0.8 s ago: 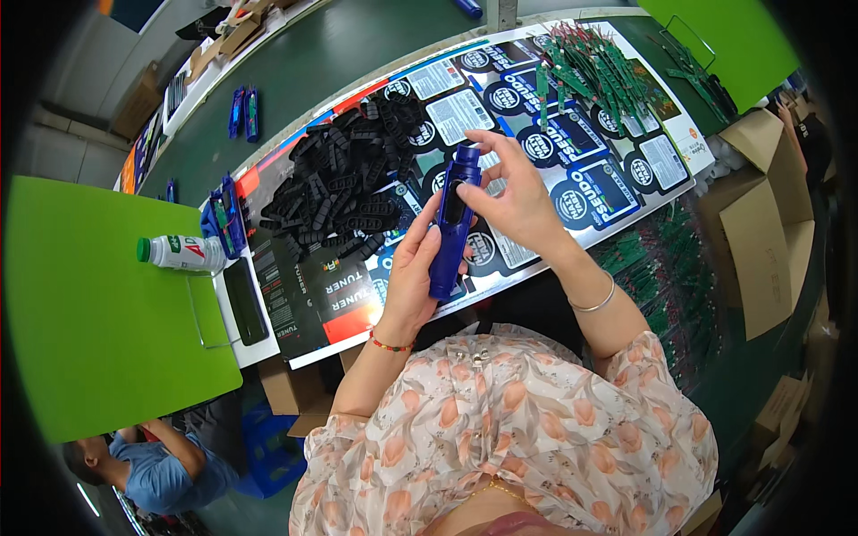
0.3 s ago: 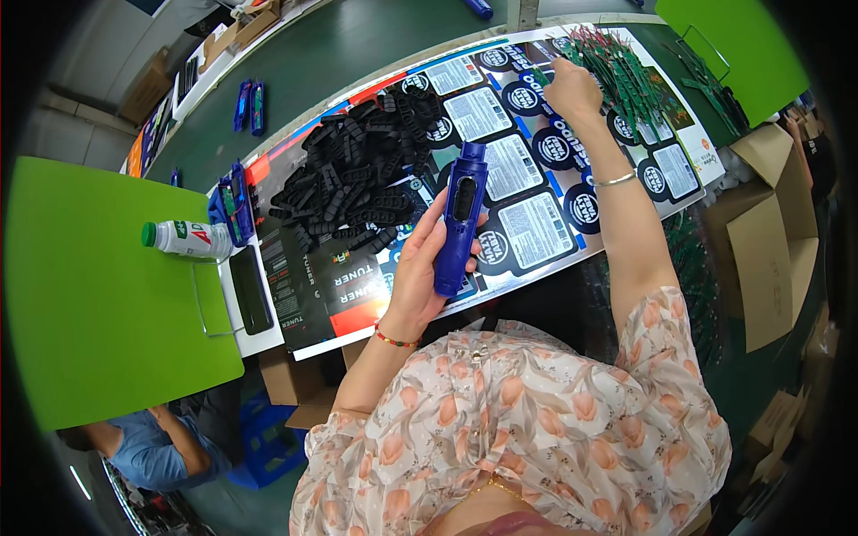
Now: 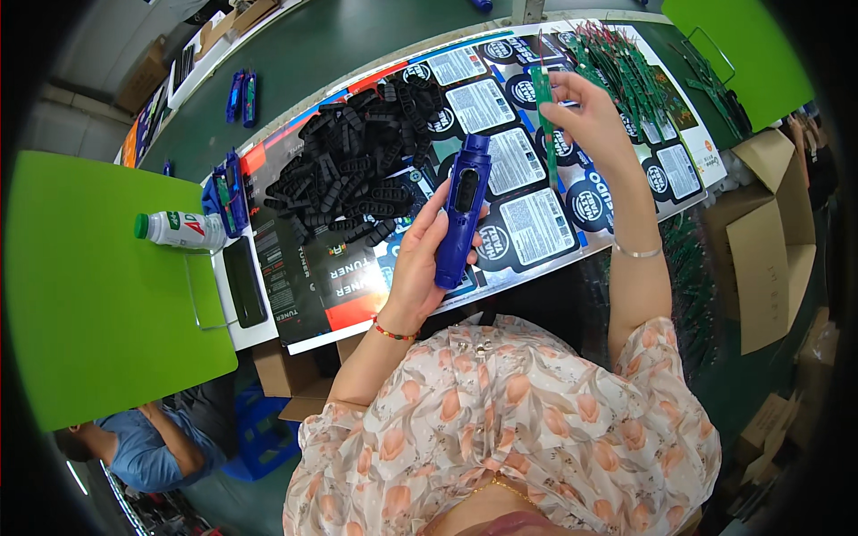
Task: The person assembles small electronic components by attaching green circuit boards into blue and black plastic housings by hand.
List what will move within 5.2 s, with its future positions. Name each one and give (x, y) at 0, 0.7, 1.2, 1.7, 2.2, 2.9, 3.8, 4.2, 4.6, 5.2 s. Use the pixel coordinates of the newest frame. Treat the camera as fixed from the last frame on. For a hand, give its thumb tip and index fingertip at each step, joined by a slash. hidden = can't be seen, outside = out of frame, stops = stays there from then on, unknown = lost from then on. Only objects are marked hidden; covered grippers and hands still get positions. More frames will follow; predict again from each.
blue plastic housing with black insert: (463, 212) (464, 212) (465, 219) (469, 220) (480, 222) (455, 198) (287, 56) (267, 84) stops
green circuit board with wires: (547, 126) (483, 221) (472, 231) (469, 229) (477, 229) (452, 197) (287, 55) (267, 83) stops
blue plastic housing: (481, 3) (481, 3) (481, 3) (481, 3) (481, 3) (481, 3) (481, 3) outside outside (422, 209)
black plastic insert: hidden hidden hidden hidden hidden hidden hidden hidden (442, 97) (470, 124)
left hand: (445, 212)/(451, 179) (445, 212)/(452, 177) (448, 214)/(456, 181) (455, 219)/(462, 184) (461, 224)/(464, 188) (441, 213)/(431, 173) (282, 66)/(271, 65) (416, 32)/(409, 19) (384, 45)/(366, 24) (405, 203)/(421, 179)
right hand: (546, 105)/(545, 84) (504, 191)/(506, 154) (491, 198)/(491, 163) (488, 195)/(489, 167) (486, 192)/(487, 166) (466, 185)/(478, 145) (502, 206)/(498, 193) (464, 121)/(452, 101) (453, 97)/(451, 94) (487, 125)/(485, 115)

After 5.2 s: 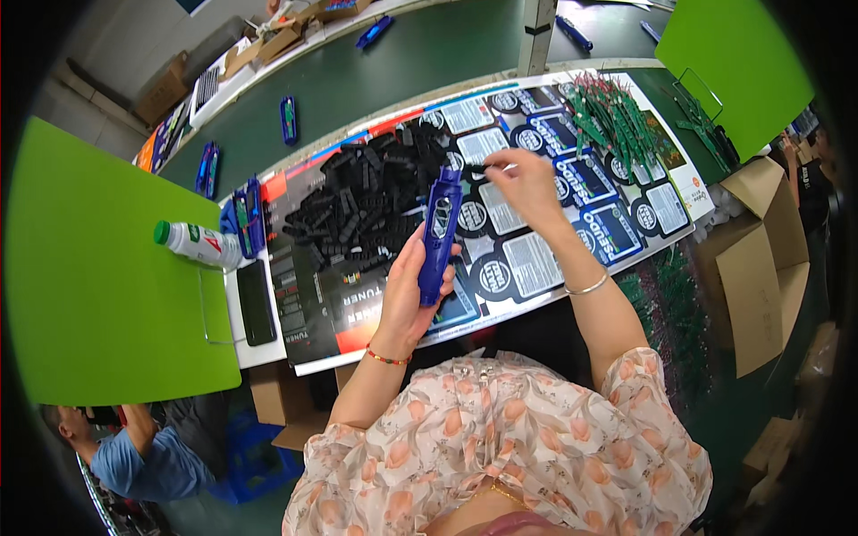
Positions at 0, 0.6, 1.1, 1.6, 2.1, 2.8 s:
blue plastic housing: (440, 236) (460, 259) (464, 255) (469, 247) (459, 245) (454, 244)
black plastic insert: (477, 169) (469, 239) (473, 229) (464, 232) (459, 227) (461, 217)
green circuit board with wires: hidden hidden hidden hidden (576, 109) (485, 241)
left hand: (418, 237)/(432, 217) (441, 254)/(452, 233) (443, 257)/(453, 230) (442, 253)/(448, 228) (433, 248)/(443, 225) (434, 243)/(445, 219)
right hand: (492, 170)/(491, 161) (480, 230)/(472, 219) (474, 235)/(479, 218) (511, 180)/(514, 178) (581, 122)/(578, 120) (507, 204)/(507, 178)

